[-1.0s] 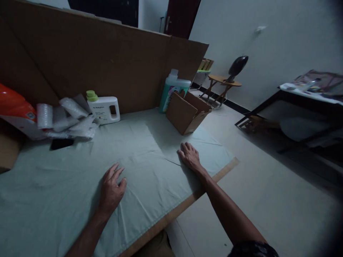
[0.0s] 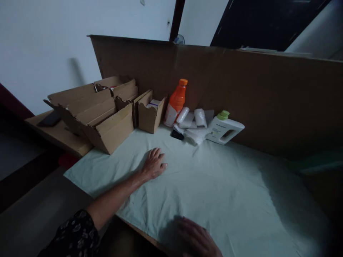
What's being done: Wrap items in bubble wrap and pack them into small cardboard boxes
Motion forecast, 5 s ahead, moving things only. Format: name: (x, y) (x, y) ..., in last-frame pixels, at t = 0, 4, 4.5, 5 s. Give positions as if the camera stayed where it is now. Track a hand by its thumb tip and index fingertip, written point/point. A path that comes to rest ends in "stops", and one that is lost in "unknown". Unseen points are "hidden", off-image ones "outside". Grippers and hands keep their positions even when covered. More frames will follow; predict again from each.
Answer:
cardboard box with white and purple packs: (151, 113) (183, 176) (195, 165) (189, 164)
left hand: (166, 164)/(166, 155) (170, 142)/(171, 148) unknown
right hand: (184, 251)/(176, 230) (265, 221)/(265, 210) (222, 202)/(225, 182) (235, 189)/(230, 188)

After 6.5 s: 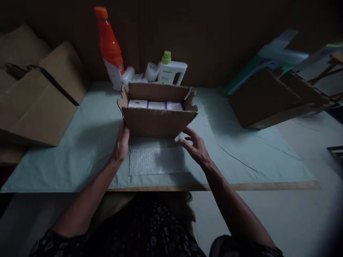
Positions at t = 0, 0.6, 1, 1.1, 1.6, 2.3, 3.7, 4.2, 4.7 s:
flat bubble wrap sheet: (157, 161) (157, 161) (160, 159) (159, 150) (153, 161) (149, 159) (160, 101) (160, 106) (162, 103)
left hand: (129, 136)/(125, 122) (132, 168)/(135, 156) (134, 153)/(138, 151) (129, 150)/(134, 147) (132, 173)/(140, 159) (124, 160)/(123, 164) (128, 97)/(126, 105) unknown
right hand: (180, 141)/(181, 128) (195, 163)/(192, 153) (183, 151)/(178, 150) (188, 150)/(183, 150) (173, 170)/(167, 160) (173, 155)/(175, 157) (190, 97)/(185, 100) (182, 109)/(182, 110) (197, 95)/(186, 98)

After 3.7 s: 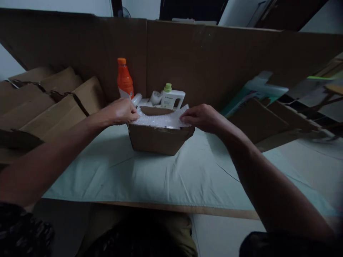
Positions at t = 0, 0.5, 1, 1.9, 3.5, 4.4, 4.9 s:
cardboard box with white and purple packs: (160, 136) (160, 136) (160, 136) (158, 138) (322, 179) (283, 166) (260, 159)
flat bubble wrap sheet: (160, 120) (160, 125) (160, 122) (158, 133) hidden hidden hidden
right hand: (184, 119)/(180, 121) (179, 128)/(179, 128) (188, 117)/(181, 119) (179, 152)/(181, 143) (311, 191)/outside unknown

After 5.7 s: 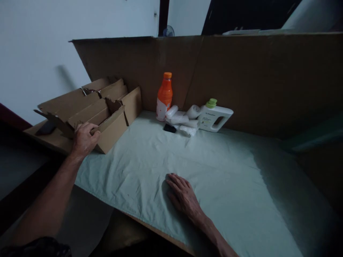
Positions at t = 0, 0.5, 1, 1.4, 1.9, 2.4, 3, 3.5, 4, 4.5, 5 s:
cardboard box with red packets: (107, 127) (137, 164) (164, 151) (173, 147) (172, 149) (164, 144) (173, 139) (173, 140) (176, 136) (181, 138) (181, 138)
curled bubble wrap strip: (193, 112) (193, 112) (193, 112) (193, 112) (217, 107) (232, 183) (240, 189) (235, 187) (244, 186) (229, 195) (222, 199)
left hand: (97, 131)/(98, 129) (101, 183)/(73, 161) (149, 163)/(146, 154) (157, 161)/(152, 155) (156, 161)/(152, 156) (155, 161)/(148, 151) (160, 156)/(156, 144) (151, 166)/(146, 152) (163, 152)/(158, 141) (166, 190)/(166, 179) (183, 212)/(188, 194)
right hand: (169, 192)/(164, 182) (173, 196)/(174, 174) (180, 180)/(183, 162) (208, 136)/(205, 132) (232, 114)/(229, 113) (245, 223)/(242, 209) (195, 169)/(197, 153) (252, 200)/(256, 199) (199, 171)/(199, 151) (234, 209)/(239, 220) (203, 241)/(205, 215)

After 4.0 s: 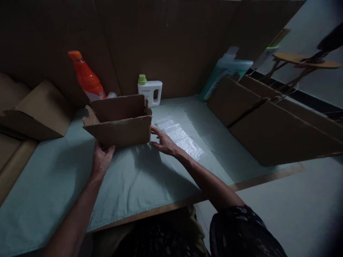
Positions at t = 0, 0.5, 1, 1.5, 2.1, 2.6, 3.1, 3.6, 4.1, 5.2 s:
curled bubble wrap strip: (181, 138) (175, 150) (169, 158) (169, 158) (168, 160) (170, 154) (172, 150) (171, 150) (170, 160) (170, 164)
left hand: (114, 145)/(106, 137) (127, 179)/(125, 168) (149, 185)/(149, 169) (148, 186)/(145, 167) (154, 184)/(159, 182) (157, 168)/(155, 174) (157, 164)/(157, 160) (159, 163)/(158, 151) (161, 178)/(166, 168) (161, 169)/(163, 162)
right hand: (151, 144)/(145, 128) (182, 157)/(187, 163) (169, 193)/(165, 175) (177, 176)/(172, 177) (172, 188)/(167, 188) (179, 163)/(177, 158) (168, 178)/(166, 170) (172, 174)/(165, 168) (179, 179)/(172, 172) (175, 178)/(172, 169)

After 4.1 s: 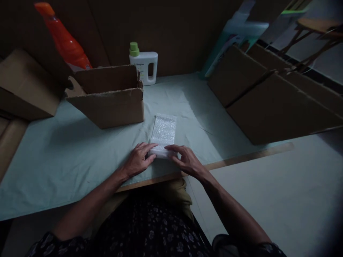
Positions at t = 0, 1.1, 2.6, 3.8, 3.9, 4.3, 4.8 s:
cardboard box with red packets: (110, 98) (110, 98) (110, 98) (113, 96) (113, 97) (110, 95) (120, 99)
curled bubble wrap strip: (163, 137) (163, 141) (151, 167) (131, 86) (130, 87) (128, 91) (129, 88)
left hand: (154, 154)/(158, 145) (155, 146)/(157, 140) (155, 170)/(156, 159) (92, 110)/(100, 106) (92, 110)/(100, 106) (89, 108)/(87, 96) (108, 111)/(100, 101)
right hand: (170, 154)/(165, 149) (167, 154)/(165, 146) (153, 158)/(157, 155) (129, 82)/(134, 81) unknown

